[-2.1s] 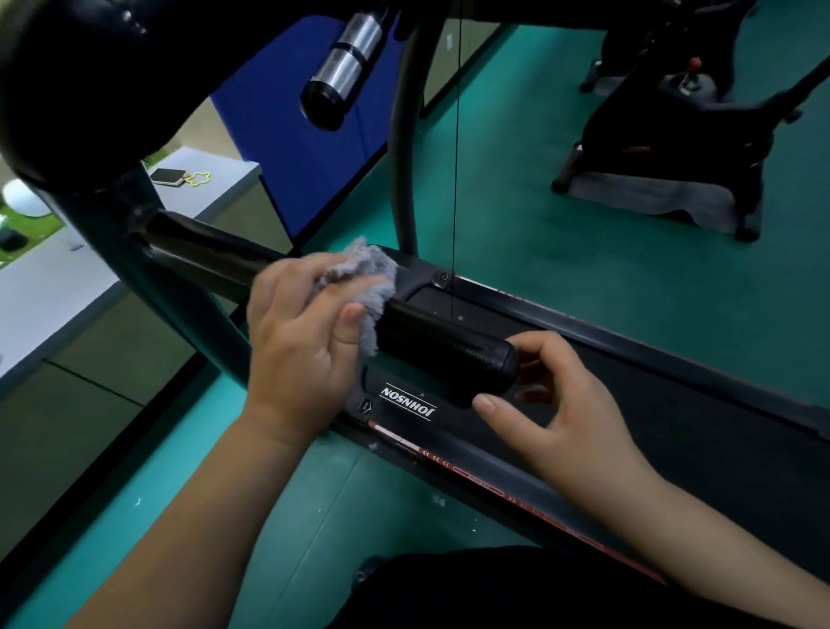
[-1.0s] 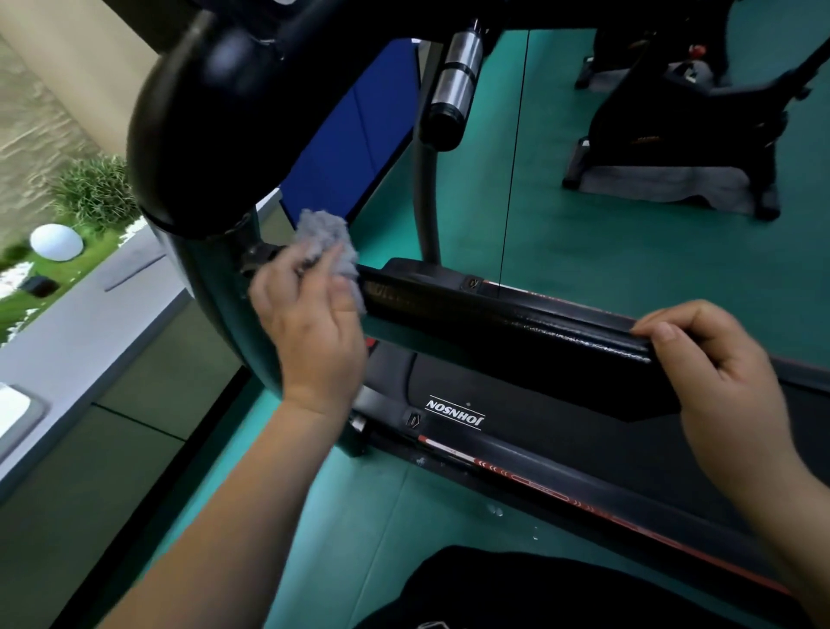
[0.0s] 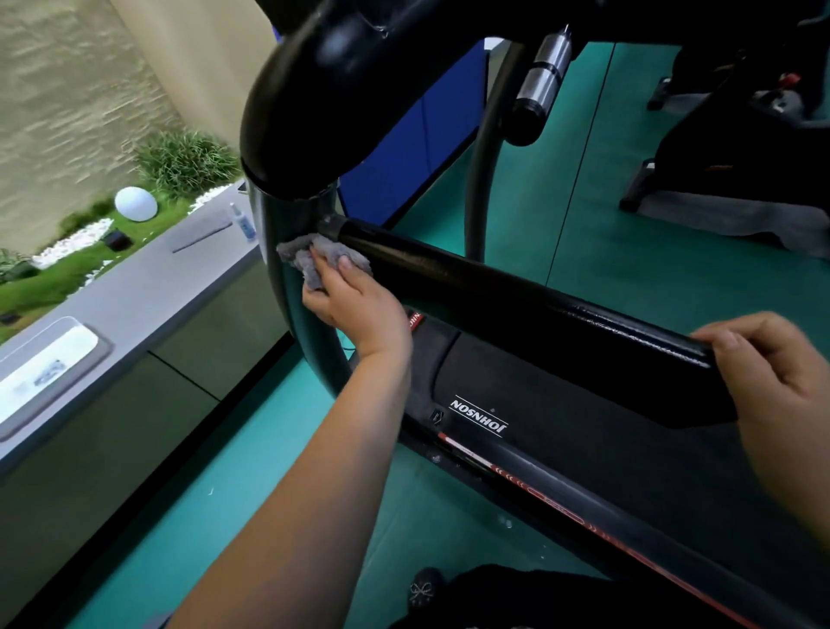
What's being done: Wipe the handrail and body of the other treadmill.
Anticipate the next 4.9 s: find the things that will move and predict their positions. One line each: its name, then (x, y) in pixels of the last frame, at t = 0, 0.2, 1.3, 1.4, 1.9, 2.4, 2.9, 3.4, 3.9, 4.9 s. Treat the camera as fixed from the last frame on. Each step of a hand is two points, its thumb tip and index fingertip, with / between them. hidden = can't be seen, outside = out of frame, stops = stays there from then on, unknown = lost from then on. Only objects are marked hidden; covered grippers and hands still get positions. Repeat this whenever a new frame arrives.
gray cleaning cloth: (322, 255) (343, 279) (610, 400) (581, 374) (497, 351) (703, 501) (776, 418) (695, 332) (679, 326) (397, 225)
left hand: (342, 260)/(318, 252) (364, 284)/(346, 275) (657, 399)/(586, 357) (631, 383)/(550, 345) (516, 363)/(487, 351) (706, 516)/(679, 491) (643, 488)/(679, 482) (648, 339)/(572, 326) (685, 333)/(618, 318) (677, 324)/(586, 323)
right hand: (712, 329)/(688, 346) (713, 328)/(688, 341) (711, 334)/(717, 361) (710, 333)/(718, 363) (710, 334)/(730, 369) (778, 441)/(745, 421) (821, 414)/(788, 347) (737, 319)/(662, 331) (706, 329)/(648, 331) (398, 222)/(387, 241)

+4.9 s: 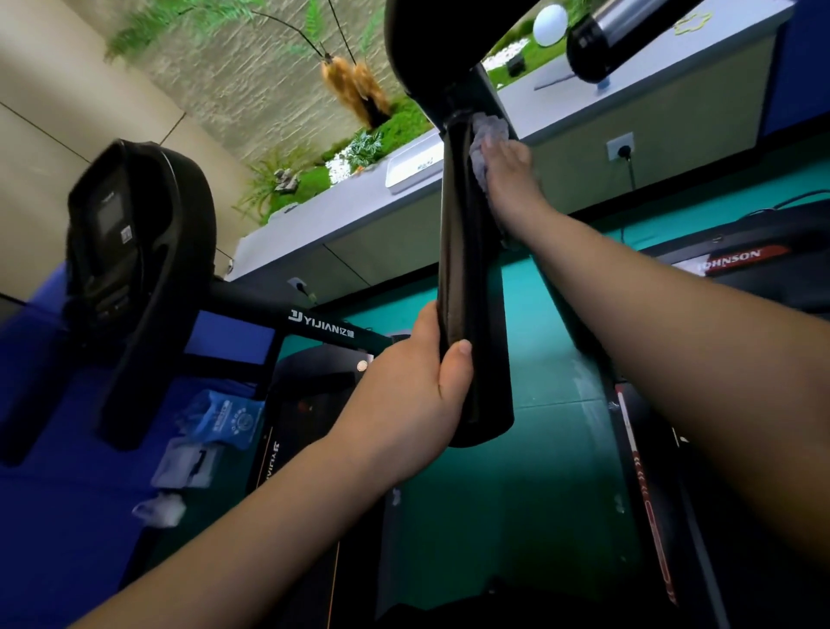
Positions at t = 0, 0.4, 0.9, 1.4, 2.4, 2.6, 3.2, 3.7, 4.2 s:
gray cleaning cloth: (486, 140) (498, 198) (514, 349) (505, 489) outside outside outside outside outside
left hand: (466, 340)/(460, 297) (468, 342)/(463, 300) (464, 325)/(446, 320) (452, 325)/(448, 341) (476, 311)/(431, 296) (475, 309)/(426, 294) (473, 306)/(429, 293) stops
right hand: (484, 137)/(469, 153) (498, 164)/(472, 198) (504, 303)/(480, 327) (518, 430)/(486, 434) outside (701, 11)/outside (728, 8)/outside (722, 14)/outside outside

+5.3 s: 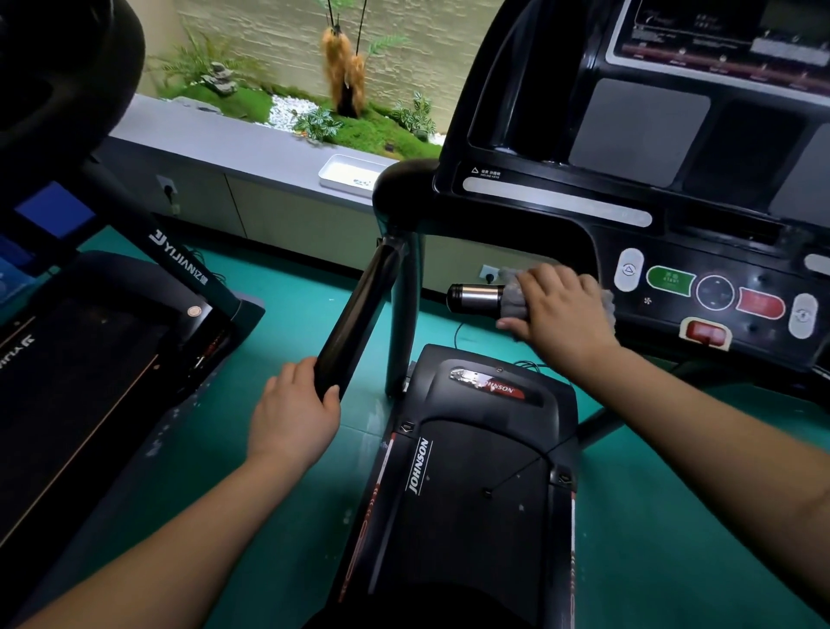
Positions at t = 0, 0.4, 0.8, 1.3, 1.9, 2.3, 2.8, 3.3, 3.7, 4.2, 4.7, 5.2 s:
gray cleaning cloth: (516, 296) (442, 285) (504, 291) (529, 345) (487, 326) (435, 338) (500, 265) (416, 186) (434, 143) (438, 144) (442, 141) (476, 103)
left hand: (333, 382)/(316, 360) (333, 380)/(314, 355) (333, 380)/(314, 358) (332, 385)/(315, 361) (333, 383)/(313, 360) (332, 384)/(313, 361) (511, 265)/(493, 245) (406, 181)/(398, 155) (427, 132)/(428, 135) (436, 148)/(427, 133) (434, 145)/(431, 128) (479, 111)/(469, 72)
right hand: (500, 320)/(528, 288) (420, 304)/(444, 287) (487, 312)/(513, 290) (507, 341)/(521, 341) (498, 298)/(498, 310) (434, 302)/(435, 320) (517, 246)/(470, 265) (508, 324)/(505, 293) (508, 326)/(501, 297) (521, 300)/(513, 283) (597, 275)/(611, 249) (595, 276)/(612, 245)

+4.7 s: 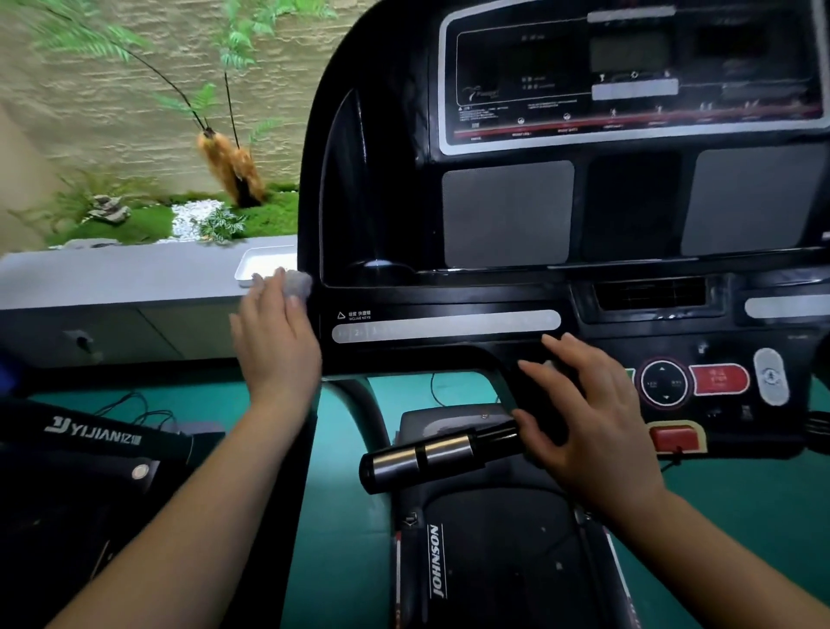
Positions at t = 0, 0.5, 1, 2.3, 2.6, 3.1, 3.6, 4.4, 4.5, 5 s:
gray cleaning cloth: (296, 284) (316, 236) (358, 54) (417, 198) (377, 178) (378, 132) (360, 186) (402, 261) (403, 262) (384, 262)
left hand: (285, 297)/(280, 272) (322, 246)/(295, 205) (365, 77)/(359, 34) (421, 243)/(435, 206) (366, 186)/(377, 130) (384, 169)/(385, 101) (346, 198)/(353, 160) (401, 257)/(409, 251) (400, 260)/(409, 254) (383, 250)/(377, 246)

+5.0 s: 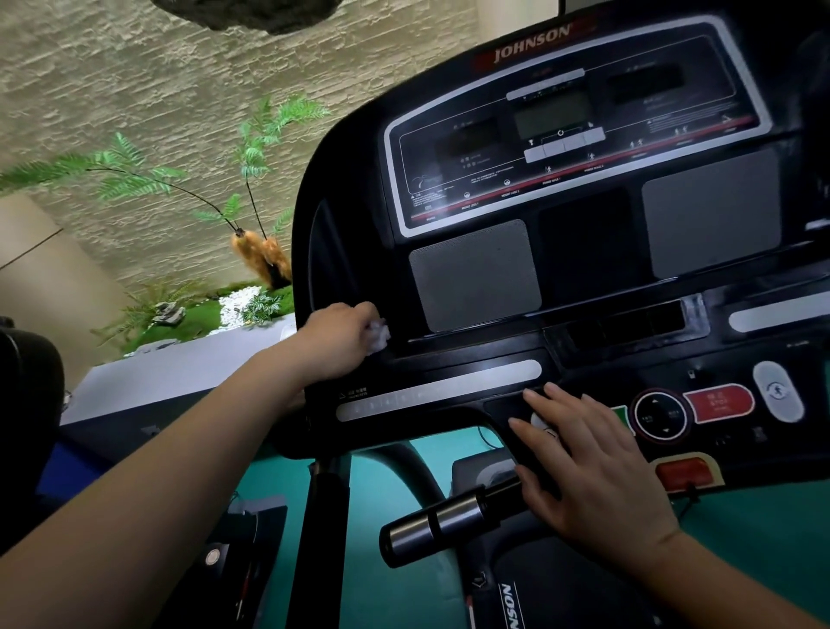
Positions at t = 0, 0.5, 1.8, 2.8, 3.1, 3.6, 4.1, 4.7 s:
gray cleaning cloth: (376, 336) (361, 362) (355, 351) (585, 306) (732, 281) (537, 329) (493, 346) (678, 315)
left hand: (373, 326)/(369, 322) (362, 339)/(354, 346) (356, 347)/(359, 334) (583, 300)/(580, 285) (717, 281)/(714, 258) (534, 336)/(543, 313) (492, 366)/(493, 328) (662, 334)/(653, 256)
right hand: (523, 461)/(519, 418) (521, 459)/(518, 417) (522, 459)/(519, 419) (525, 460)/(518, 422) (526, 461)/(521, 421) (524, 463)/(519, 424) (602, 505)/(580, 472) (702, 399)/(697, 357)

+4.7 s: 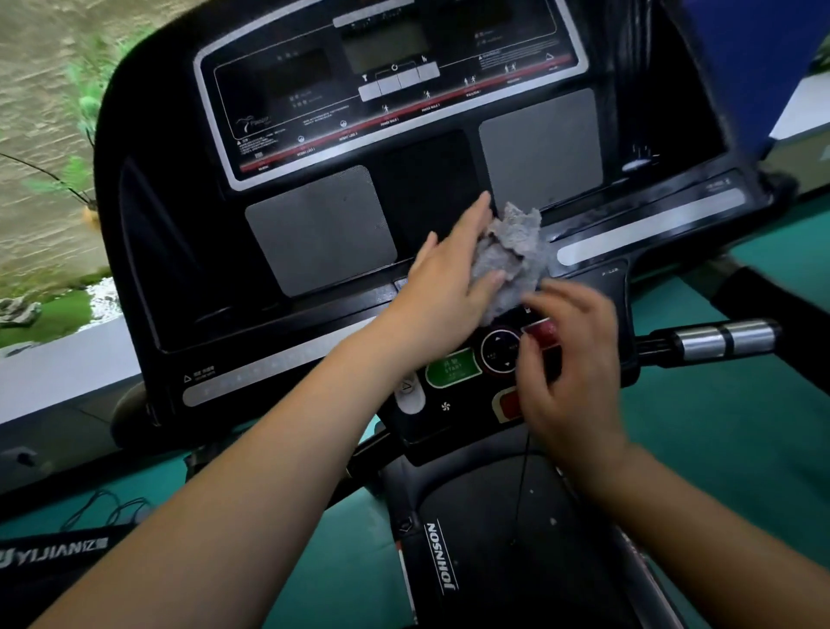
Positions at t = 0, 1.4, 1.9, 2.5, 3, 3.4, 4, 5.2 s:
gray cleaning cloth: (511, 254) (445, 251) (401, 321) (393, 366) (562, 294) (514, 303) (483, 253) (748, 151)
left hand: (498, 274)/(487, 198) (349, 308)/(338, 284) (349, 311)/(337, 285) (349, 311)/(338, 285) (350, 311)/(337, 285) (349, 311)/(336, 287) (448, 270)/(434, 245) (464, 263)/(446, 253)
right hand: (528, 332)/(524, 292) (472, 278)/(467, 239) (429, 368)/(419, 322) (428, 416)/(407, 371) (582, 334)/(581, 294) (535, 339)/(527, 305) (507, 269)/(486, 234) (758, 179)/(767, 144)

